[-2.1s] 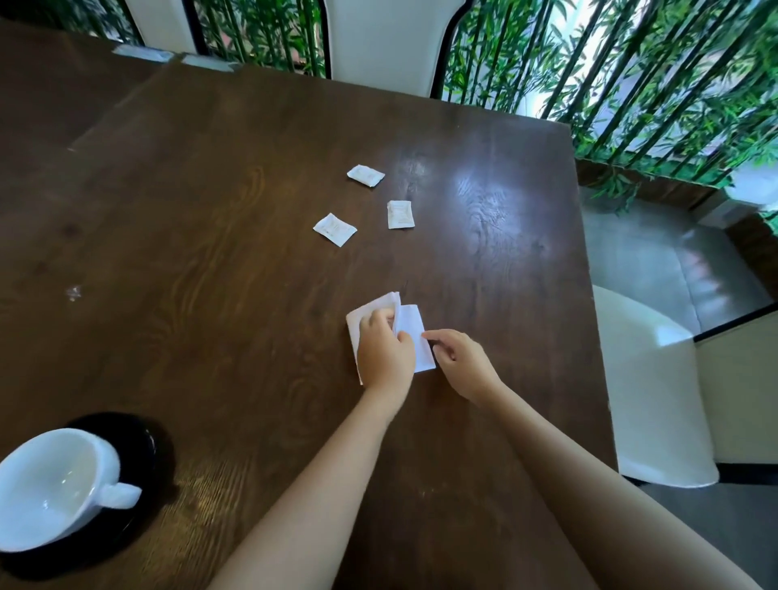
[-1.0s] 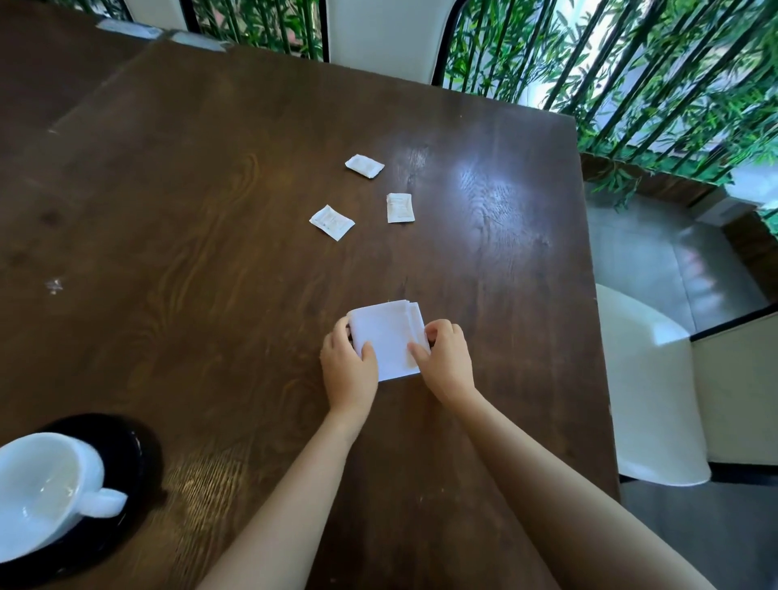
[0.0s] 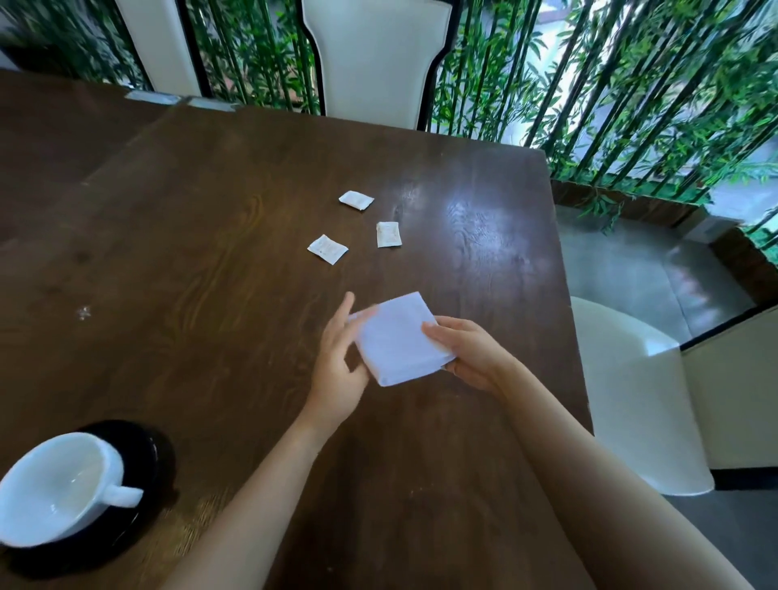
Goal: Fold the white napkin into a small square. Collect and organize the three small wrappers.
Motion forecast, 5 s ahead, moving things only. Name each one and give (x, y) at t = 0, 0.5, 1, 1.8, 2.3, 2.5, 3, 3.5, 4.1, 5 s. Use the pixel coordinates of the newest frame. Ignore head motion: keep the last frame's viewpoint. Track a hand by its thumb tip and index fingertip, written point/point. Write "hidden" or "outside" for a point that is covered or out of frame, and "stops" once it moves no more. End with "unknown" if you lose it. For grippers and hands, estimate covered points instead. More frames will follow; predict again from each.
white folded napkin: (400, 339) (390, 354) (391, 353) (311, 414) (229, 525) (224, 531) (223, 539) (223, 537) (218, 537) hidden
left hand: (380, 349)/(383, 312) (385, 363)/(382, 343) (372, 347)/(382, 337) (283, 409)/(282, 391) (246, 560)/(171, 553) (253, 552)/(196, 551) (267, 580)/(254, 577) (269, 573)/(260, 567) (292, 441)/(294, 423) (315, 243)/(311, 234)
right hand: (423, 321)/(407, 326) (420, 343)/(402, 348) (415, 315)/(407, 339) (323, 351)/(356, 376) (254, 466)/(247, 448) (252, 478)/(244, 449) (278, 506)/(255, 470) (282, 499)/(259, 472) (360, 421)/(349, 376) (341, 252)/(349, 251)

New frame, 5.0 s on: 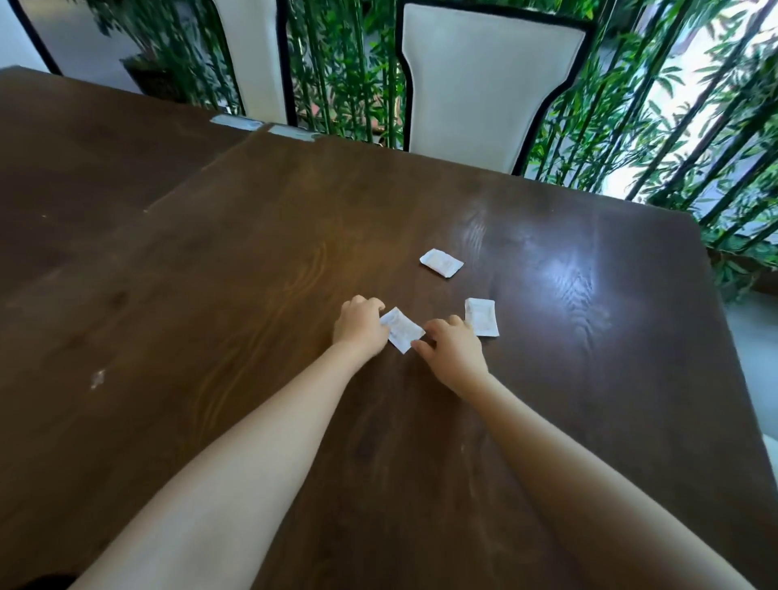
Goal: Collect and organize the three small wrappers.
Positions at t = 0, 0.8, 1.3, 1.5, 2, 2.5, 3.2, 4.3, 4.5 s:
small white and brown wrapper: (401, 330) (479, 312) (480, 318) (477, 312) (438, 260) (458, 279) (437, 322) hidden hidden
small white and brown wrapper: (441, 263) (441, 263) (441, 263) (441, 263) (443, 267) (464, 286) (451, 327) hidden hidden
left hand: (383, 319)/(380, 304) (479, 308)/(484, 300) (485, 308)/(484, 298) (478, 304)/(482, 294) (434, 255)/(427, 250) (457, 273)/(453, 265) (427, 313)/(428, 301) unknown
right hand: (416, 339)/(426, 335) (491, 318)/(495, 314) (493, 320)/(498, 312) (490, 320)/(494, 316) (492, 322)/(494, 314) (478, 323)/(500, 293) (464, 326)/(449, 324) unknown

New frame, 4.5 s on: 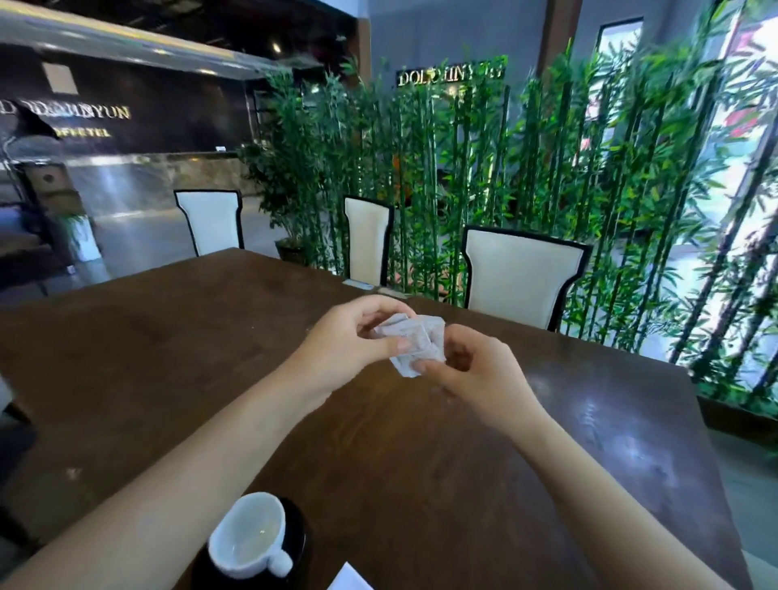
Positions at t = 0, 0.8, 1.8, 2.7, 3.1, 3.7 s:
small white and brown wrapper: (415, 343) (283, 443) (209, 466) (200, 490) (198, 488) (193, 489)
left hand: (412, 343)/(418, 313) (256, 432)/(265, 418) (222, 474)/(203, 463) (206, 506)/(188, 475) (199, 509)/(190, 478) (184, 497)/(182, 456)
right hand: (414, 360)/(423, 359) (305, 432)/(297, 406) (217, 459)/(219, 459) (221, 478)/(217, 475) (209, 487)/(215, 476) (242, 472)/(255, 465)

